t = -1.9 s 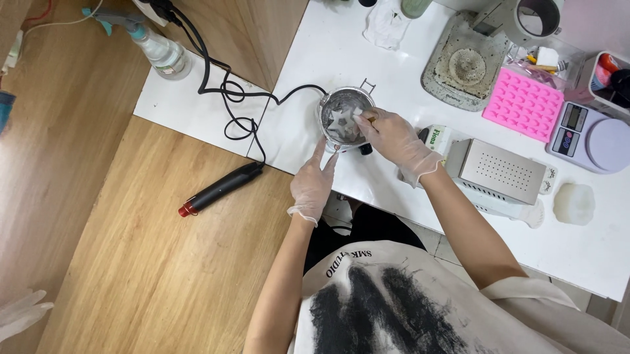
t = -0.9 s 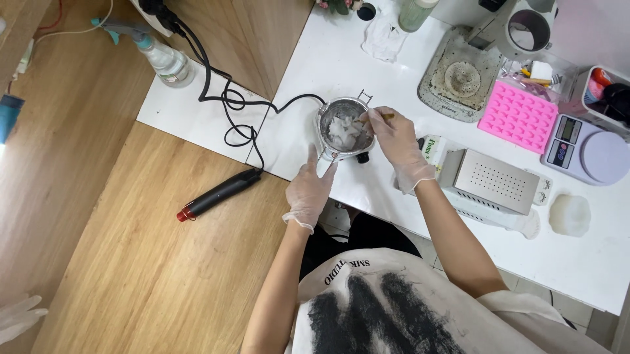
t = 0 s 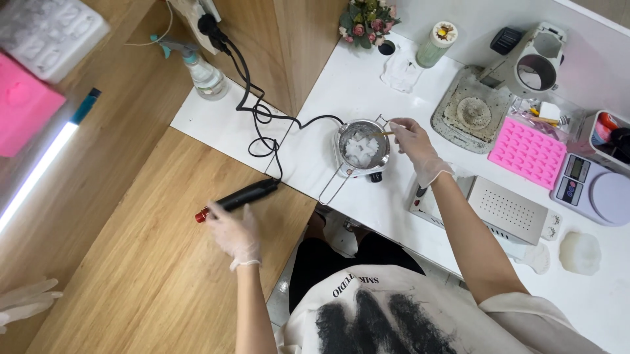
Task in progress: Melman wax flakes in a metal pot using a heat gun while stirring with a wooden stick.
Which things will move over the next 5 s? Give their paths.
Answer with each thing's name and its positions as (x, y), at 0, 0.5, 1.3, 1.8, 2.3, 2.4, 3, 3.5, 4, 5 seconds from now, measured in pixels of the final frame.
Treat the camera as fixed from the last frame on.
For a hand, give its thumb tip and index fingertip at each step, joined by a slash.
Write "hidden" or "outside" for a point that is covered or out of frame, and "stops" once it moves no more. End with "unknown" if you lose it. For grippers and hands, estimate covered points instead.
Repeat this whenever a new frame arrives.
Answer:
black heat gun with red nozzle: (239, 199) (241, 197) (208, 242) (299, 208) (355, 199) (364, 204) (429, 218) (408, 85) (353, 62) (355, 69)
left hand: (247, 206)/(211, 204) (254, 202)/(239, 186) (204, 193)/(258, 210) (290, 214)/(290, 175) (310, 182)/(345, 163) (297, 172)/(353, 156) (176, 200)/(195, 190) (293, 166)/(284, 143) (332, 196)/(319, 177) (331, 199)/(324, 179)
right hand: (393, 125)/(392, 126) (430, 129)/(430, 124) (278, 188)/(259, 176) (292, 209)/(292, 172) (338, 210)/(349, 159) (351, 223)/(356, 174) (402, 233)/(399, 193) (372, 91)/(411, 56) (328, 44)/(346, 19) (337, 52)/(356, 26)

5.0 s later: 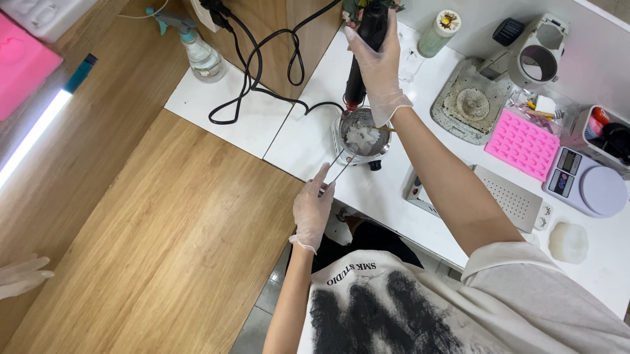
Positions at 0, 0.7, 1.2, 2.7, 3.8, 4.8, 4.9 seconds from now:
black heat gun with red nozzle: (365, 49) (368, 53) (369, 52) (369, 57) (362, 50) (338, 51) (339, 51)
right hand: (347, 31)/(367, 5) (351, 34)/(369, 14) (351, 36)/(373, 12) (350, 39)/(373, 15) (345, 31)/(370, 4) (314, 25)/outside (314, 26)/outside

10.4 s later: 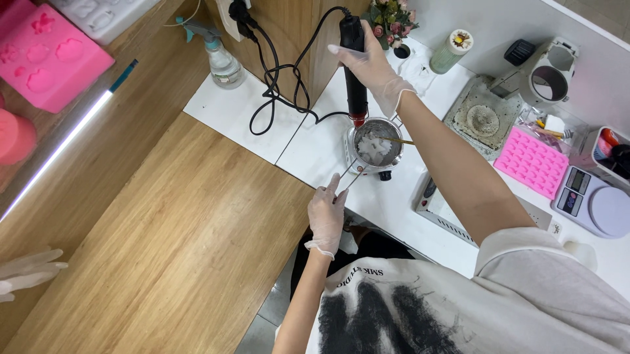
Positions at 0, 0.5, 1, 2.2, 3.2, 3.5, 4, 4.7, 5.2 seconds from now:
black heat gun with red nozzle: (354, 73) (354, 71) (354, 71) (403, 73) (426, 128) (427, 125) (419, 135) stops
right hand: (333, 51)/(363, 19) (332, 50)/(360, 17) (332, 50)/(358, 16) (377, 71)/(408, 31) (445, 114)/(466, 115) (446, 108)/(470, 112) (440, 121)/(459, 127) (440, 124)/(457, 128) (441, 127)/(461, 129)

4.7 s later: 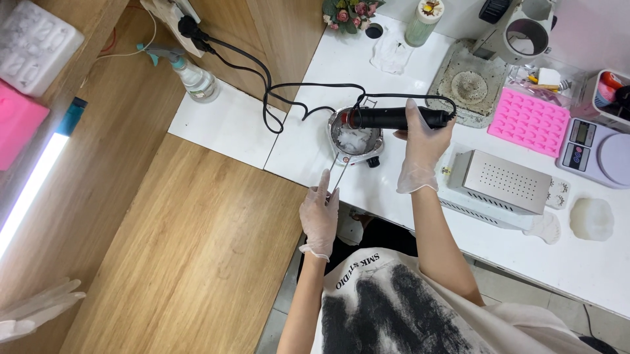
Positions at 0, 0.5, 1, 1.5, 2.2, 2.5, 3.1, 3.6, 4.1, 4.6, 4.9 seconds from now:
left hand: (336, 191)/(326, 172) (336, 192)/(326, 173) (336, 190)/(326, 171) (335, 190)/(326, 171) (335, 190)/(325, 171) (335, 190)/(325, 172) (334, 190)/(325, 171) (335, 190)/(325, 171) (335, 189)/(325, 171) (328, 185)/(319, 167) (319, 177)/(312, 158)

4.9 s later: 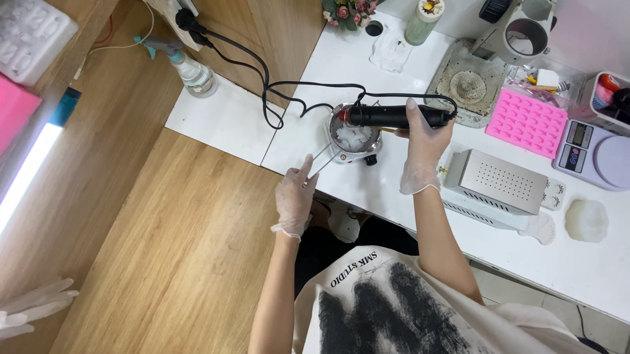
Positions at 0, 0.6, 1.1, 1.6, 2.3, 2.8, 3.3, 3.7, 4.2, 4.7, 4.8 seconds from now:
black heat gun with red nozzle: (393, 116) (395, 116) (394, 107) (343, 52) (325, 61) (314, 63) (319, 61) (310, 68) (311, 70) (309, 71) (306, 71)
left hand: (316, 176)/(310, 156) (304, 159)/(303, 138) (303, 158)/(298, 137) (305, 160)/(298, 140) stops
right hand: (411, 102)/(432, 101) (412, 101)/(433, 101) (413, 89)/(434, 88) (329, 38)/outside (302, 58)/(320, 20) (289, 57)/(305, 19) (295, 47)/(305, 6) (287, 53)/(295, 14) (288, 57)/(295, 12) (285, 61)/(299, 19) (282, 64)/(297, 27)

